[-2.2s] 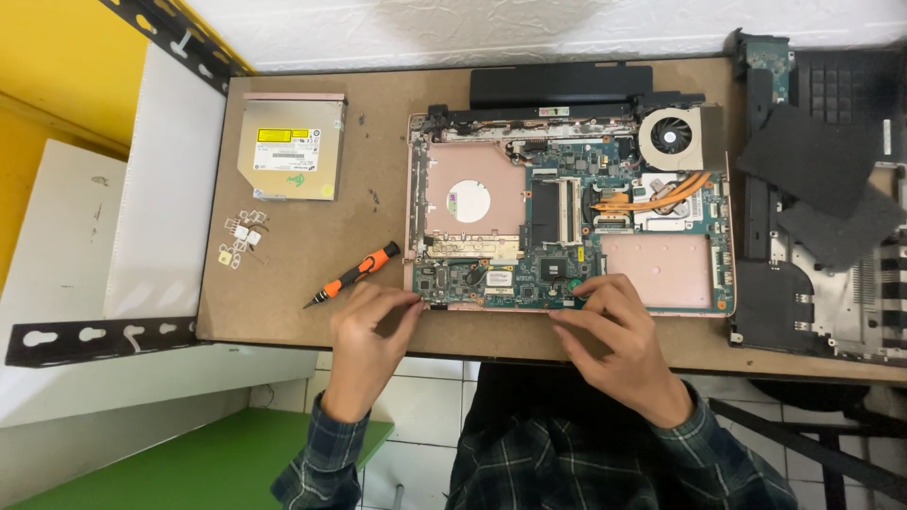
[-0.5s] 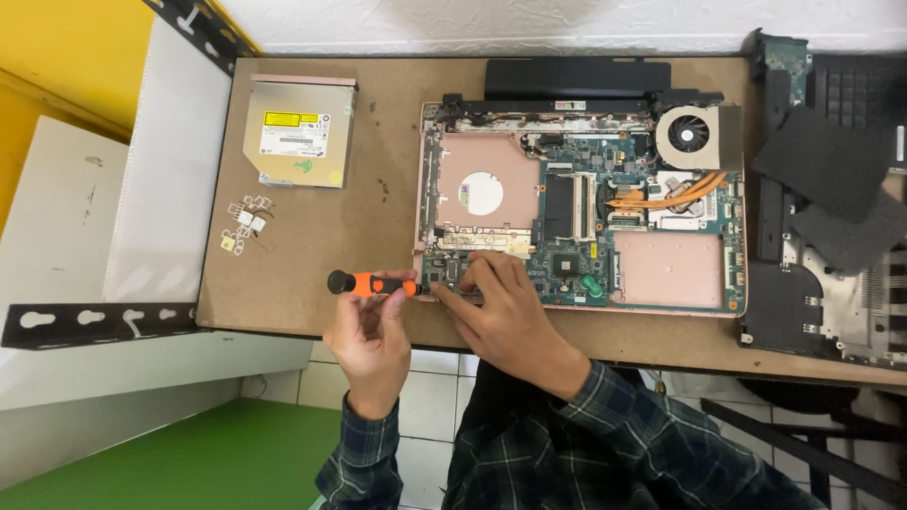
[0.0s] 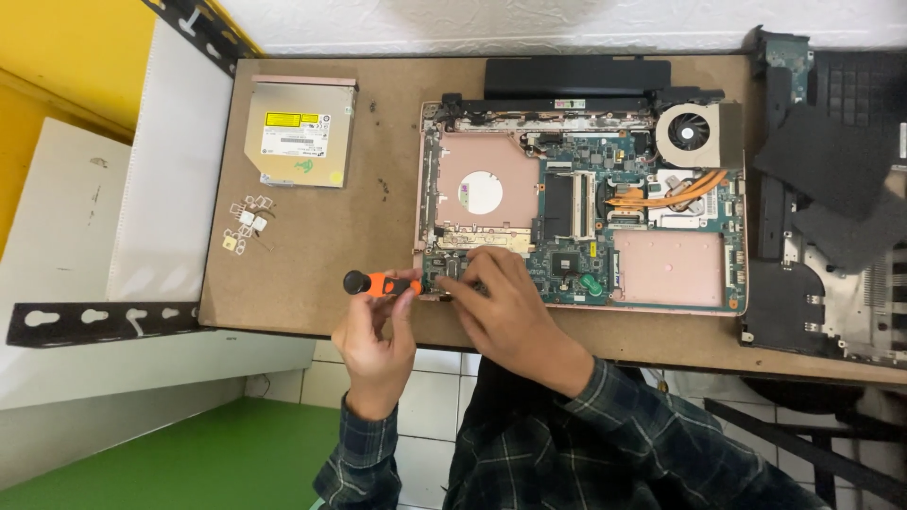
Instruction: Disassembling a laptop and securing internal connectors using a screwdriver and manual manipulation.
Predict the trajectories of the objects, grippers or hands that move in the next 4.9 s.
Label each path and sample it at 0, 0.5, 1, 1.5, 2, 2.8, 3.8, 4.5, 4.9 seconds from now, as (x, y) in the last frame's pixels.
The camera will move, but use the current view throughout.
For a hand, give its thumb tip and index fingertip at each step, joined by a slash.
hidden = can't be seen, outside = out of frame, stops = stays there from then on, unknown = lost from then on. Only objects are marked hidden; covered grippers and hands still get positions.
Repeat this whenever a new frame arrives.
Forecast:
orange and black screwdriver: (385, 285) (393, 289) (395, 292) (386, 288) (395, 281) (402, 278) stops
left hand: (408, 291)/(395, 279) (421, 301)/(403, 275) (415, 297)/(399, 264) (411, 286)/(374, 244) (412, 287)/(392, 256) (421, 285)/(396, 265) (417, 295)/(417, 269) (420, 291)/(408, 276) (428, 290)/(408, 278)
right hand: (458, 300)/(441, 286) (416, 296)/(404, 214) (405, 309)/(394, 216) (400, 335)/(384, 206) (401, 334)/(388, 202) (395, 325)/(393, 198) (403, 297)/(391, 206) (396, 324)/(389, 205) (399, 324)/(390, 206)

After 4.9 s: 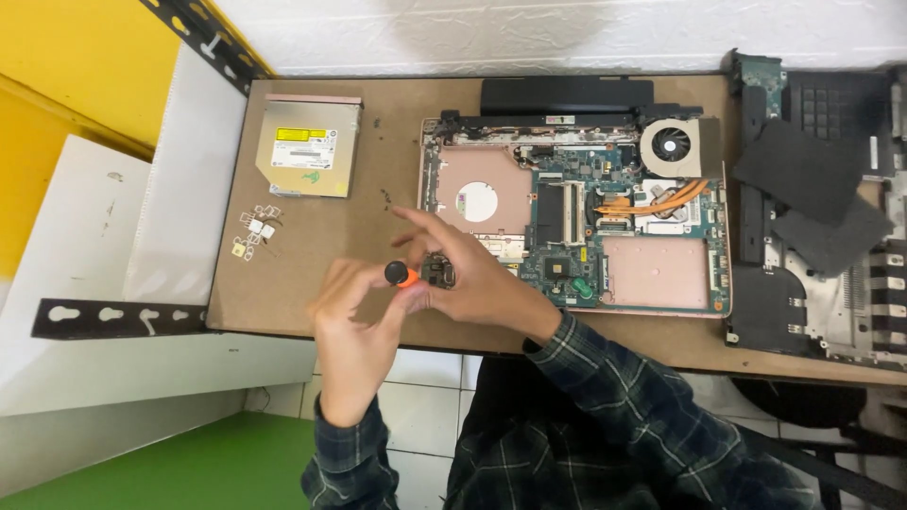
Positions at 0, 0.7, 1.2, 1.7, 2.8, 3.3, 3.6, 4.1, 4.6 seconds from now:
orange and black screwdriver: (407, 276) (406, 277) (404, 277) (404, 279) (406, 274) (406, 278) (409, 276) (410, 286) (401, 299)
left hand: (427, 286)/(408, 274) (442, 287)/(405, 249) (430, 280)/(405, 260) (428, 284)/(414, 258) (431, 275)/(407, 275) (415, 284)/(417, 264) (431, 280)/(415, 278) (427, 296)/(427, 268) (427, 304)/(413, 278)
right hand: (399, 316)/(392, 210) (401, 311)/(395, 212) (407, 304)/(395, 220) (428, 286)/(395, 210) (408, 279)/(403, 213) (406, 291)/(403, 204) (405, 281)/(399, 208) (405, 311)/(402, 224) (422, 329)/(406, 226)

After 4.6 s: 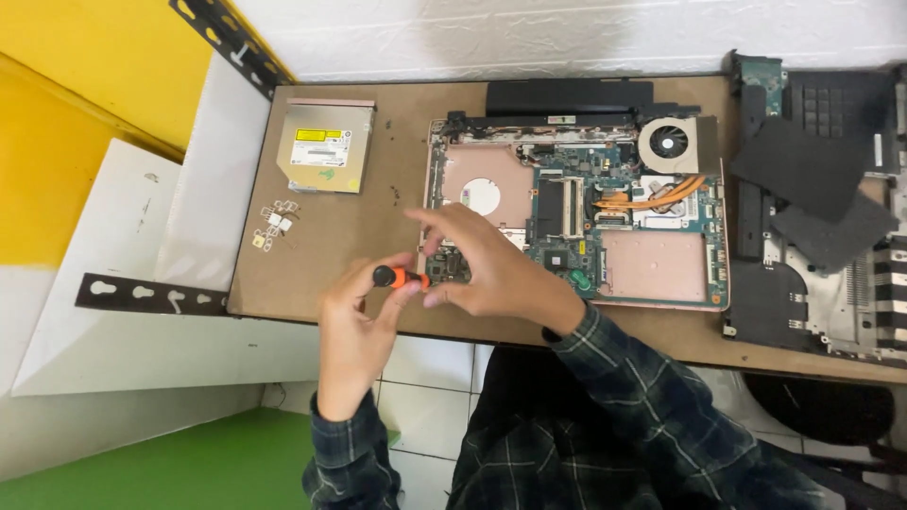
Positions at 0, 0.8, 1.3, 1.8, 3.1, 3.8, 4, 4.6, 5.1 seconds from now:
orange and black screwdriver: (400, 278) (725, 324) (709, 337) (704, 341) (709, 347) (707, 343) stops
left hand: (424, 283)/(411, 258) (396, 208)/(390, 203) (375, 194)/(377, 190) (444, 249)/(438, 232) (459, 264)/(495, 228) (486, 274)/(481, 228) (481, 274)/(479, 231) (481, 277)/(478, 239) (479, 273)/(474, 245)
right hand: (419, 307)/(405, 211) (685, 313)/(676, 311) (679, 315)/(669, 309) stops

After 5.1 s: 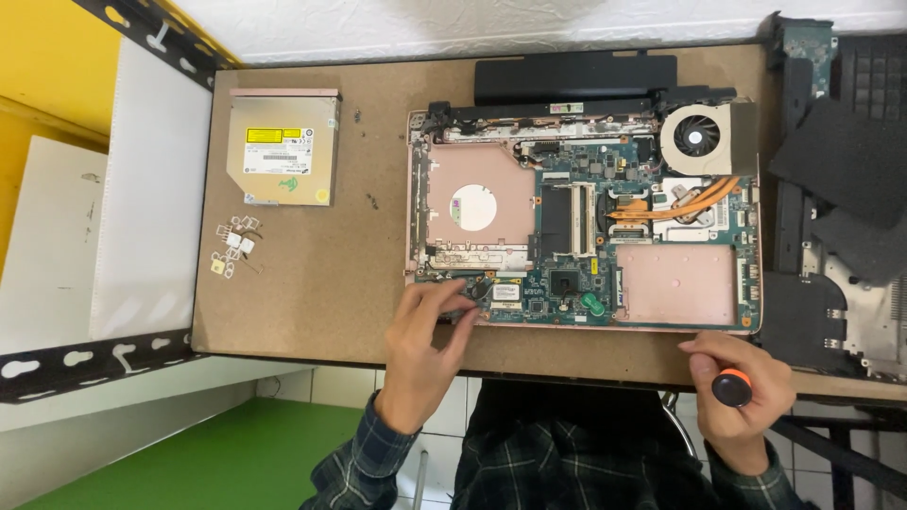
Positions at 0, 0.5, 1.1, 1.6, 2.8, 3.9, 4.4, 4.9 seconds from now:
left hand: (472, 313)/(464, 284) (473, 317)/(472, 286) (475, 318)/(471, 287) (480, 322)/(461, 282) (480, 322)/(456, 283) (473, 307)/(498, 279) (478, 315)/(454, 276) (464, 311)/(461, 289)

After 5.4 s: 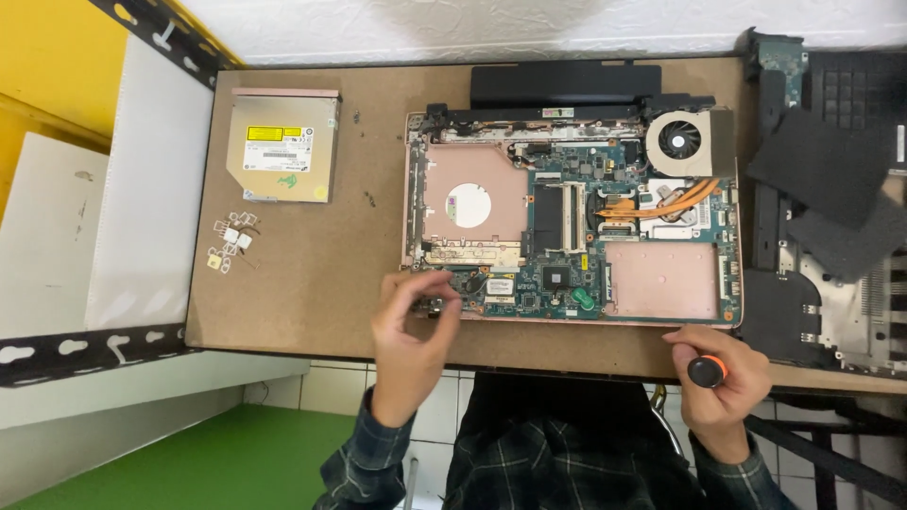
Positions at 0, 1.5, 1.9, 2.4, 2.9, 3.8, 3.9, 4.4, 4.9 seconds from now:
orange and black screwdriver: (707, 368) (707, 369) (706, 370) (708, 371) (541, 389) (412, 307) stops
left hand: (457, 302)/(452, 276) (476, 308)/(457, 265) (475, 308)/(451, 261) (474, 309)/(451, 261) (527, 398)/(521, 327) (427, 310)/(424, 297) (432, 309)/(427, 296) stops
right hand: (683, 343)/(672, 339) (682, 344)/(672, 340) (682, 344)/(673, 340) (682, 343)/(674, 339) (553, 391)/(539, 372) (486, 337)/(480, 301) stops

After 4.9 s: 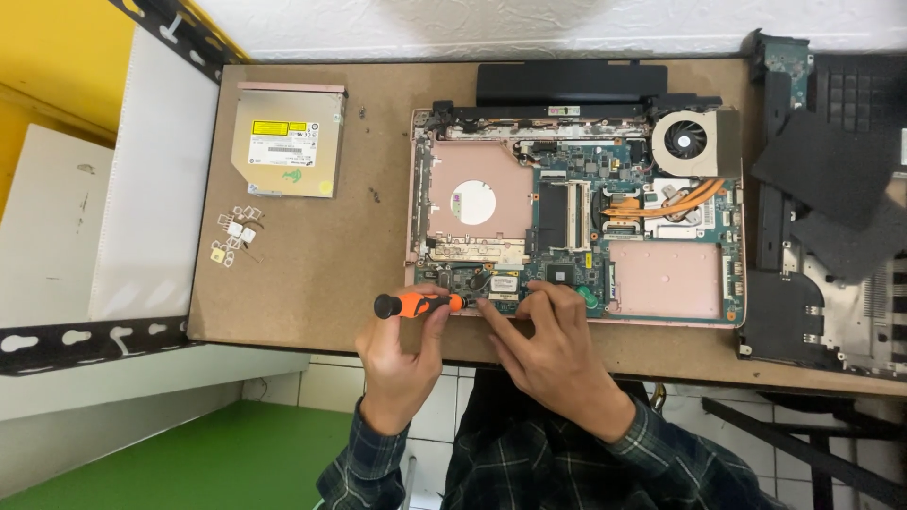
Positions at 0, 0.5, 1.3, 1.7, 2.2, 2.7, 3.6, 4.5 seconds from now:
orange and black screwdriver: (422, 303) (435, 312) (422, 326) (416, 323) (422, 326) (422, 329) (415, 324) (404, 329)
left hand: (442, 305)/(432, 292) (452, 315)/(454, 297) (457, 315)/(441, 308) (454, 314)/(436, 307) (458, 318)/(439, 310) (455, 317)/(438, 310) (450, 314)/(434, 309) (440, 320)/(419, 315)

